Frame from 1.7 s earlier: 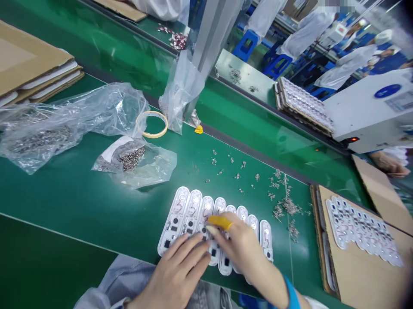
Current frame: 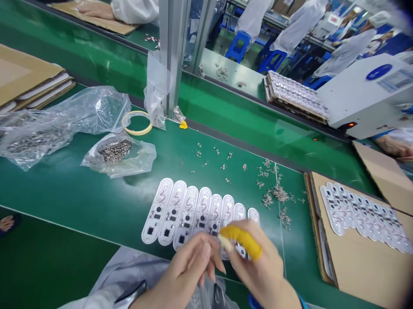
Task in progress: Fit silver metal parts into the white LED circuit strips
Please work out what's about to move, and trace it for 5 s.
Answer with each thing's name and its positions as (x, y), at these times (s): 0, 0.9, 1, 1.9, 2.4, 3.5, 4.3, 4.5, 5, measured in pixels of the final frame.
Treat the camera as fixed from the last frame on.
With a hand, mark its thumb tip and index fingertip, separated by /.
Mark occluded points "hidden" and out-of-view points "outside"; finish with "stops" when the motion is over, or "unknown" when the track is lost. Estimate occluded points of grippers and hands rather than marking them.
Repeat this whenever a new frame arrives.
small silver metal part: (219, 235) (202, 210) (202, 210) hidden hidden hidden hidden hidden hidden
small silver metal part: hidden hidden hidden hidden (221, 165) (211, 252) (217, 219) stops
left hand: (209, 245)/(217, 260) (195, 250)/(203, 250) (195, 250)/(203, 245) (195, 249)/(206, 244) (194, 251)/(205, 244) (209, 250)/(207, 266) (216, 258)/(222, 256) (218, 259)/(223, 256) (218, 262)/(223, 253)
right hand: (226, 230)/(225, 231) (208, 209)/(206, 212) (208, 210)/(205, 213) (232, 182)/(228, 183) (225, 165)/(223, 163) (218, 263)/(212, 254) (227, 219)/(221, 229) (228, 220)/(224, 236) (221, 218)/(222, 233)

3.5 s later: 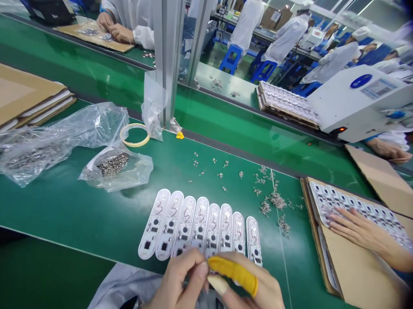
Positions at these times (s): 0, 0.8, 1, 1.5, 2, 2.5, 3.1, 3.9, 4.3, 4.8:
small silver metal part: (208, 267) (215, 230) (215, 230) (214, 230) hidden hidden hidden hidden hidden hidden
small silver metal part: hidden hidden hidden hidden hidden hidden (207, 185) (225, 281) (232, 230) (229, 229)
left hand: (206, 264)/(205, 282) (215, 273)/(222, 270) (217, 274)/(222, 270) (217, 277)/(222, 267) (218, 273)/(218, 270) (219, 274)/(220, 270) (219, 280)/(221, 273) (223, 273)/(216, 302) (244, 292)/(242, 296) (229, 271)/(230, 273)
right hand: (215, 279)/(209, 269) (225, 230)/(219, 241) (226, 231)/(222, 249) (218, 229)/(220, 245) (212, 173)/(225, 161) (236, 173)/(230, 168) (210, 185)/(210, 186) (230, 285)/(229, 291) (238, 232)/(236, 236) (238, 231)/(233, 236)

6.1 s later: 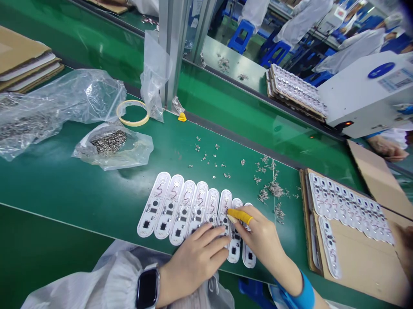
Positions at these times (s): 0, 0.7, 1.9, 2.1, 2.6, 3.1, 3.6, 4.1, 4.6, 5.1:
small silver metal part: hidden hidden (214, 176) (213, 177) (238, 245) (248, 224) (241, 222) (240, 222) hidden hidden
small silver metal part: hidden hidden hidden hidden hidden hidden hidden hidden (215, 163) (238, 249)
left hand: (224, 252)/(226, 252) (223, 252)/(229, 251) (223, 252)/(227, 252) (224, 255)/(229, 256) (236, 242)/(232, 263) (251, 274)/(250, 284) (237, 261)/(241, 256) (238, 262)/(241, 256) (240, 269)/(240, 263) (235, 247)/(233, 261)
right hand: (234, 214)/(229, 214) (251, 238)/(245, 234) (223, 183)/(221, 179) (215, 175)/(215, 177) (245, 253)/(239, 249) (255, 229)/(248, 227) (252, 226)/(243, 223) (251, 231)/(246, 240) (216, 161)/(217, 164) (251, 264)/(237, 251)

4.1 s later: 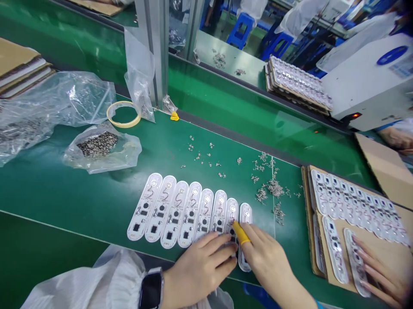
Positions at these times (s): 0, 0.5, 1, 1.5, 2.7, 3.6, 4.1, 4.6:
pair of white LED circuit strips: (211, 220) (211, 220) (211, 220) (211, 220) (211, 220) (240, 281) (251, 104) (247, 84)
pair of white LED circuit strips: (238, 233) (238, 233) (238, 233) (238, 233) (238, 233) (243, 249) (244, 121) (181, 86)
small silver metal part: hidden (209, 162) (227, 252) (257, 242) hidden hidden hidden hidden
left hand: (231, 265)/(235, 258) (233, 273)/(234, 266) (224, 251)/(222, 265) (267, 294)/(263, 293) (222, 266)/(233, 247) (233, 303)/(242, 292) (247, 121)/(253, 115) (216, 178)/(228, 149)
right hand: (244, 233)/(240, 241) (209, 160)/(211, 163) (239, 269)/(226, 255) (264, 245)/(258, 248) (249, 273)/(254, 243) outside/(259, 268) (263, 120)/(254, 116) (221, 201)/(221, 172)

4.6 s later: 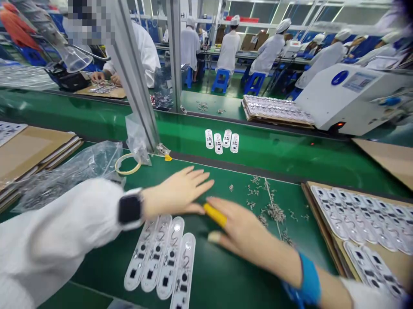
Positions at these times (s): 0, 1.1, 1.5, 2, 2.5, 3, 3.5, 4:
pair of white LED circuit strips: (149, 252) (211, 172) (207, 140) (187, 135) stops
pair of white LED circuit strips: (177, 264) (241, 218) (229, 144) (210, 139) stops
pair of white LED circuit strips: (373, 273) (373, 273) (390, 284) outside outside (248, 303) hidden hidden
three white LED circuit strips: (341, 213) (341, 213) (341, 213) (341, 213) (341, 213) (341, 213) (341, 213) (341, 229)
left hand: (204, 211)/(211, 182) (212, 177)/(228, 180) (227, 148)/(230, 141) (358, 275)/(384, 262) outside outside unknown
right hand: (209, 236)/(207, 204) (255, 231)/(232, 216) (248, 146)/(239, 145) outside outside (263, 281)/(251, 272) (262, 205)/(263, 190) (348, 250)/(349, 232)

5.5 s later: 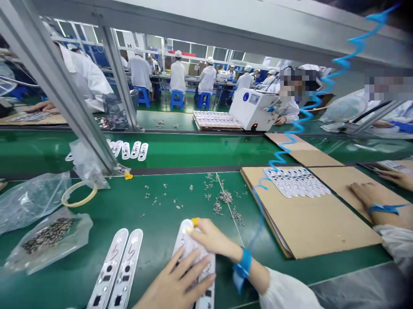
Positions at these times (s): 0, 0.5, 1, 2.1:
three white LED circuit strips: (194, 262) (163, 243) stops
bunch of white LED circuit strips: (288, 183) (288, 183) (284, 192) (324, 276)
right hand: (188, 227)/(191, 237) (257, 179)/(259, 172) (290, 205)/(292, 196) (341, 274)/(338, 297)

